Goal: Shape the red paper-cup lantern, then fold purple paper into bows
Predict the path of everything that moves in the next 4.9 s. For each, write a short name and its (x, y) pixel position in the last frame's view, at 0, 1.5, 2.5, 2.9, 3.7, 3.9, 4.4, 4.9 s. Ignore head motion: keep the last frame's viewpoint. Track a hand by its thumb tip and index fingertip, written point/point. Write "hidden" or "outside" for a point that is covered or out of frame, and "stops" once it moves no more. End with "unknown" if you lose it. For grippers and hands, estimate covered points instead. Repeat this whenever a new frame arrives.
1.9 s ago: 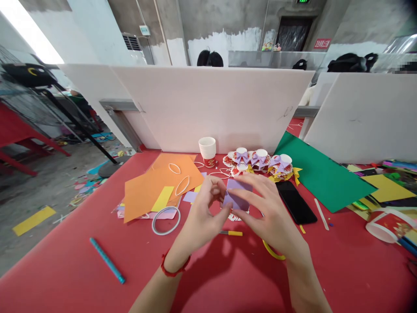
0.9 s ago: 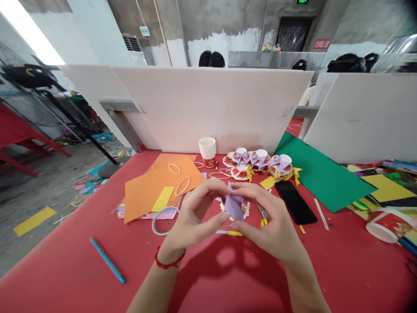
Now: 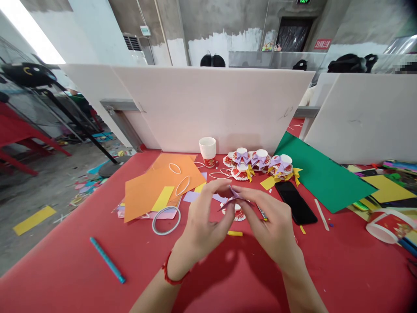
purple paper sheet: (233, 196) (236, 191) (237, 218) (242, 217) (236, 212) (239, 212) (235, 210) (240, 207)
left hand: (229, 200)/(239, 188) (231, 196)/(235, 200) (229, 199)/(237, 203) (233, 204)/(237, 207) (239, 203)/(237, 215) (243, 202)/(239, 211) (236, 193)/(232, 209) (237, 196)/(239, 206)
right hand: (241, 200)/(231, 198) (240, 195)/(236, 200) (245, 202)/(240, 204) (238, 201)/(239, 199) (237, 198)/(239, 208) (241, 194)/(242, 207) (240, 196)/(237, 196) (246, 191)/(242, 197)

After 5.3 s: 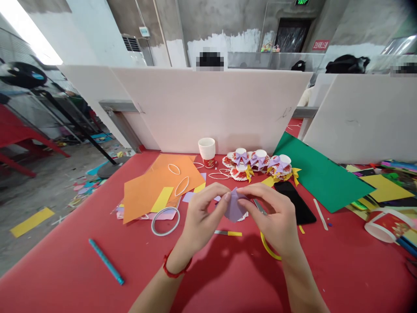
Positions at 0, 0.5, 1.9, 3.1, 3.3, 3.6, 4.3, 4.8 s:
purple paper sheet: (235, 206) (234, 196) (232, 191) (231, 186) (230, 187) (231, 190) (233, 203) (238, 206)
left hand: (230, 194)/(234, 204) (227, 199)/(238, 200) (229, 188)/(226, 204) (236, 191)/(229, 208) (240, 193)/(234, 209) (238, 194)/(234, 203) (232, 187)/(229, 203) (231, 193)/(235, 202)
right hand: (239, 197)/(233, 196) (244, 201)/(232, 197) (236, 200)/(243, 180) (232, 197)/(231, 202) (236, 195)/(236, 204) (236, 197)/(239, 208) (232, 208)/(244, 218) (228, 211)/(229, 213)

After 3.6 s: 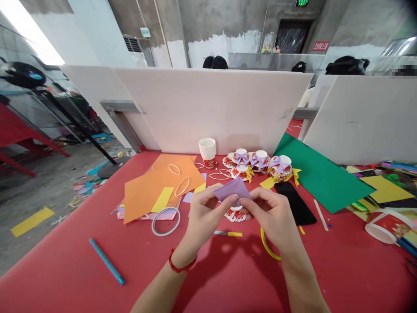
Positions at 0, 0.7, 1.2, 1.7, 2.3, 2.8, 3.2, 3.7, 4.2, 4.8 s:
purple paper sheet: (233, 190) (235, 203) (240, 206) (242, 194) (241, 197) (242, 206) (248, 198) (233, 200) (227, 204) (227, 207)
left hand: (240, 195)/(236, 203) (234, 188)/(231, 203) (233, 193)/(237, 202) (245, 199)/(237, 210) (245, 194)/(234, 210) (245, 200)/(232, 217) (251, 198)/(241, 217) (234, 193)/(225, 212) (241, 222)/(223, 217) (233, 238)/(222, 216)
right hand: (238, 197)/(240, 208) (233, 208)/(246, 219) (230, 211)/(231, 213) (242, 192)/(246, 206) (245, 190)/(249, 208) (249, 187)/(249, 201) (258, 187)/(256, 199) (235, 199)/(234, 193) (223, 219)/(229, 208) (224, 226)/(229, 208)

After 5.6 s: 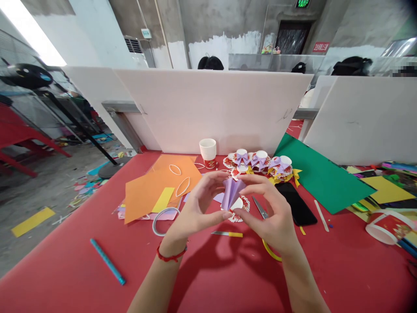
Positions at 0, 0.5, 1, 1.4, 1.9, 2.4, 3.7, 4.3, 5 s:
purple paper sheet: (231, 193) (232, 190) (240, 190) (243, 192) (244, 193) (242, 191) (254, 189) (253, 180) (255, 204)
left hand: (233, 213)/(231, 177) (234, 208)/(221, 173) (231, 195)/(217, 177) (244, 200)/(240, 193) (247, 206)/(244, 208) (241, 197)/(229, 194) (228, 191)/(230, 188) (226, 198)/(232, 204) (235, 205)/(243, 207)
right hand: (233, 206)/(238, 197) (237, 201)/(248, 184) (246, 195)/(250, 192) (247, 190)/(252, 191) (245, 196)/(254, 194) (237, 205)/(242, 194) (243, 205)/(249, 192) (252, 194)/(260, 175) (248, 198)/(255, 186)

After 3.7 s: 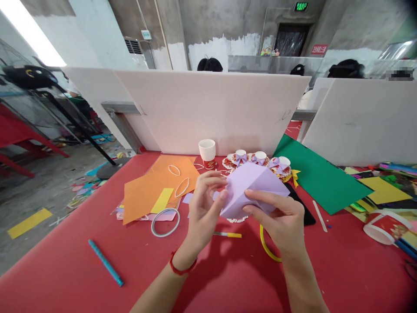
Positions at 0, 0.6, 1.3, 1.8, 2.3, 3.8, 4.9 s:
purple paper sheet: (250, 189) (250, 180) (252, 203) (249, 208) (251, 209) (252, 222) (249, 222)
left hand: (225, 191)/(227, 188) (223, 198)/(229, 204) (232, 205)/(239, 207) (225, 211)/(244, 211) (224, 210)/(243, 214) (223, 219)/(235, 224) (225, 214)/(231, 219)
right hand: (240, 205)/(246, 192) (248, 194)/(256, 175) (245, 198)/(252, 186) (248, 192)/(244, 187) (247, 203)/(245, 198) (253, 212)/(251, 208) (246, 218)/(249, 205)

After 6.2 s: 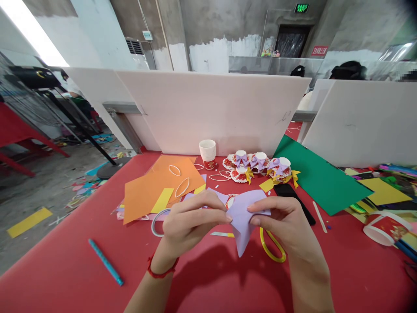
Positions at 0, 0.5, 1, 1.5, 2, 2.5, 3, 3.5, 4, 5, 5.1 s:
purple paper sheet: (245, 217) (245, 212) (236, 197) (238, 200) (242, 208) (248, 222) (241, 211) (247, 208) (247, 208) (227, 186) (229, 188)
left hand: (224, 216)/(235, 223) (222, 218)/(238, 222) (226, 223)/(241, 222) (226, 227)/(240, 223) (223, 213)/(234, 217) (234, 230)/(242, 228) (224, 216)/(238, 218) (225, 214)/(240, 217) (224, 214)/(236, 220) (231, 207)/(242, 207) (225, 203)/(237, 199)
right hand: (243, 221)/(249, 210) (239, 210)/(243, 189) (238, 207)/(239, 185) (237, 208)/(239, 190) (247, 207)/(247, 201) (248, 232)/(253, 217) (242, 214)/(247, 209) (248, 206)/(246, 193) (245, 206)/(243, 195) (254, 201)/(240, 190) (256, 197)/(246, 189)

